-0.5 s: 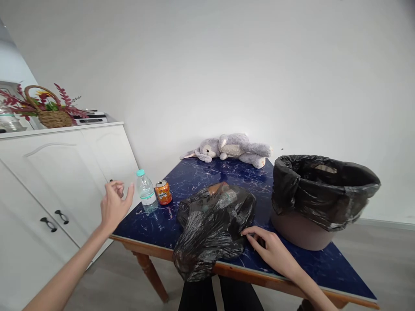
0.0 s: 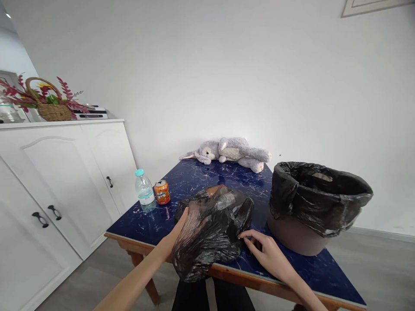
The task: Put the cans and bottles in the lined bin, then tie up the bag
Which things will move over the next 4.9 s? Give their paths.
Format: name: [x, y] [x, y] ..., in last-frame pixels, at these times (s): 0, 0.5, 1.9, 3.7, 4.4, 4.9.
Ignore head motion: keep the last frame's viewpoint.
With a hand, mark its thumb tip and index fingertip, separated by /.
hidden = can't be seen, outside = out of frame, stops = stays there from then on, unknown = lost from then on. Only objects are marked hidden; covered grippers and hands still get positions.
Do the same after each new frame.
orange soda can: hidden hidden hidden hidden [141, 214] [131, 215]
loose black plastic bag: [211, 230] [211, 232] [210, 240] [209, 232] [209, 229] [208, 229]
right hand: [245, 238]/[239, 238] [245, 238]/[240, 239] [247, 238]/[242, 240] [240, 231]/[236, 219] [233, 225]/[233, 212] [233, 226]/[233, 214]

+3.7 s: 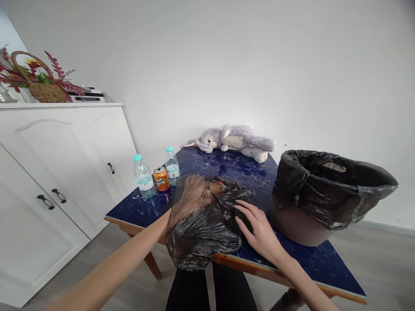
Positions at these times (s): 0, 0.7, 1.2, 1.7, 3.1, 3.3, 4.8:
loose black plastic bag: [206, 220] [206, 217] [206, 217] [206, 220] [199, 223] [198, 227] [206, 232]
right hand: [239, 220]/[234, 208] [231, 213]/[231, 201] [231, 215]/[231, 203] [230, 217]/[231, 201] [244, 238]/[242, 212] [241, 243]/[237, 218] [241, 242]/[239, 221]

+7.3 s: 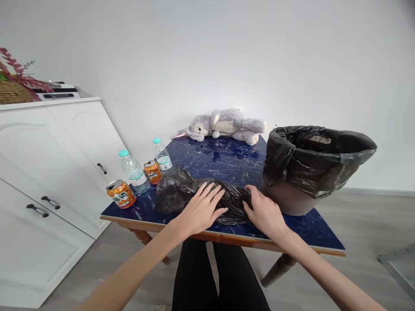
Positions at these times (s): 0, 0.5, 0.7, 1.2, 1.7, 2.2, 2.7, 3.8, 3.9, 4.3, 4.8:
loose black plastic bag: [206, 198] [212, 200] [209, 200] [209, 202] [222, 221] [201, 210] [190, 210] [200, 203] [193, 203] stops
left hand: [229, 211]/[230, 193] [197, 199]/[195, 187] [187, 195]/[185, 186] [189, 199]/[192, 188] [218, 246]/[222, 213] [220, 258]/[221, 224] [205, 234]/[210, 213] [200, 212]/[207, 202] [199, 213]/[207, 203] [188, 216]/[195, 201] [166, 197]/[172, 201]
right hand: [246, 199]/[245, 188] [234, 208]/[234, 194] [234, 208]/[233, 194] [238, 227]/[234, 203] [277, 253]/[256, 243] [196, 187]/[197, 188] [198, 203]/[190, 194] [209, 198]/[208, 189] [197, 213]/[195, 196] [199, 216]/[201, 198] [175, 232]/[188, 210]

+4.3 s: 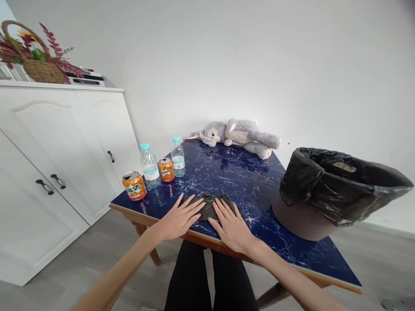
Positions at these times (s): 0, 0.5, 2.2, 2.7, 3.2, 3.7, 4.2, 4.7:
loose black plastic bag: [209, 207] [211, 206] [286, 178] stops
gray-brown plastic bin: [324, 200] [324, 200] [324, 200] [324, 200] [280, 192] [241, 189] stops
black bin liner: [338, 184] [338, 184] [338, 184] [338, 184] [289, 175] [245, 173] stops
left hand: [199, 218]/[207, 204] [180, 195]/[183, 200] [180, 197]/[183, 201] [181, 197]/[183, 202] [180, 197]/[183, 202] [180, 197]/[182, 203] [184, 201]/[185, 197] [181, 200]/[184, 197]
right hand: [210, 220]/[212, 202] [184, 232]/[198, 212] [242, 194]/[248, 184] [387, 238]/[374, 230] [295, 205]/[280, 197] [266, 210]/[258, 206] [270, 209]/[262, 207] [271, 207]/[263, 207]

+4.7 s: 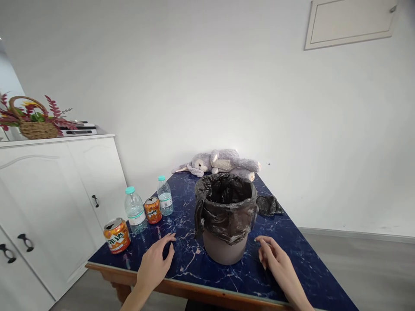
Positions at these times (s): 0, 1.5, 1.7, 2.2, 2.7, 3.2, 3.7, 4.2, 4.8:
clear bottle with teal cap: [165, 196] [165, 196] [165, 196] [165, 196] [165, 196] [170, 196] [211, 154] hidden hidden
left hand: [172, 245]/[176, 240] [173, 244]/[175, 243] [173, 244]/[176, 243] [173, 245]/[176, 243] [173, 185]/[169, 175] [175, 179]/[172, 175] [206, 150]/[201, 134] [224, 189]/[224, 188] [144, 183]/[134, 176]
right hand: [261, 240]/[257, 241] [257, 240]/[255, 251] [257, 240]/[255, 251] [258, 240]/[256, 252] [257, 241]/[254, 251] [258, 238]/[253, 248] [257, 238]/[253, 249] [256, 238]/[253, 249] [257, 240]/[254, 253]

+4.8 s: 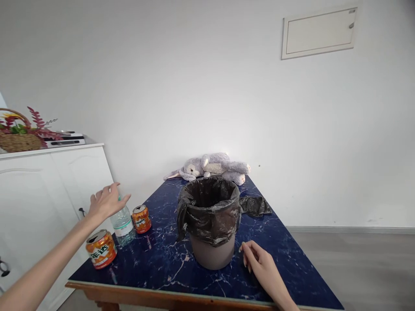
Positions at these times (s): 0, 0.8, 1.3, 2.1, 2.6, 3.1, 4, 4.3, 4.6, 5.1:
orange soda can: [141, 219] [141, 219] [141, 219] [162, 167] [201, 196] stops
orange soda can: [101, 250] [101, 250] [101, 250] [101, 250] [101, 250] [148, 221] [190, 195] stops
clear bottle with teal cap: [122, 221] [176, 170] [219, 199] stops
black bin liner: [209, 210] [209, 210] [209, 210] [209, 210] [209, 210] [209, 210] [209, 210] [209, 210] [208, 214] [208, 194]
left hand: [130, 193]/[120, 186] [178, 164]/[177, 157] [164, 174]/[165, 171] [164, 171]/[157, 158] [161, 188]/[160, 179] unknown
right hand: [243, 244]/[242, 257] [242, 245]/[241, 257] [242, 245]/[241, 257] [241, 246]/[241, 257] [242, 246]/[241, 258] [242, 245]/[241, 257] [242, 246]/[242, 258] [241, 245]/[241, 258] [244, 208]/[239, 222] [239, 164]/[246, 166]

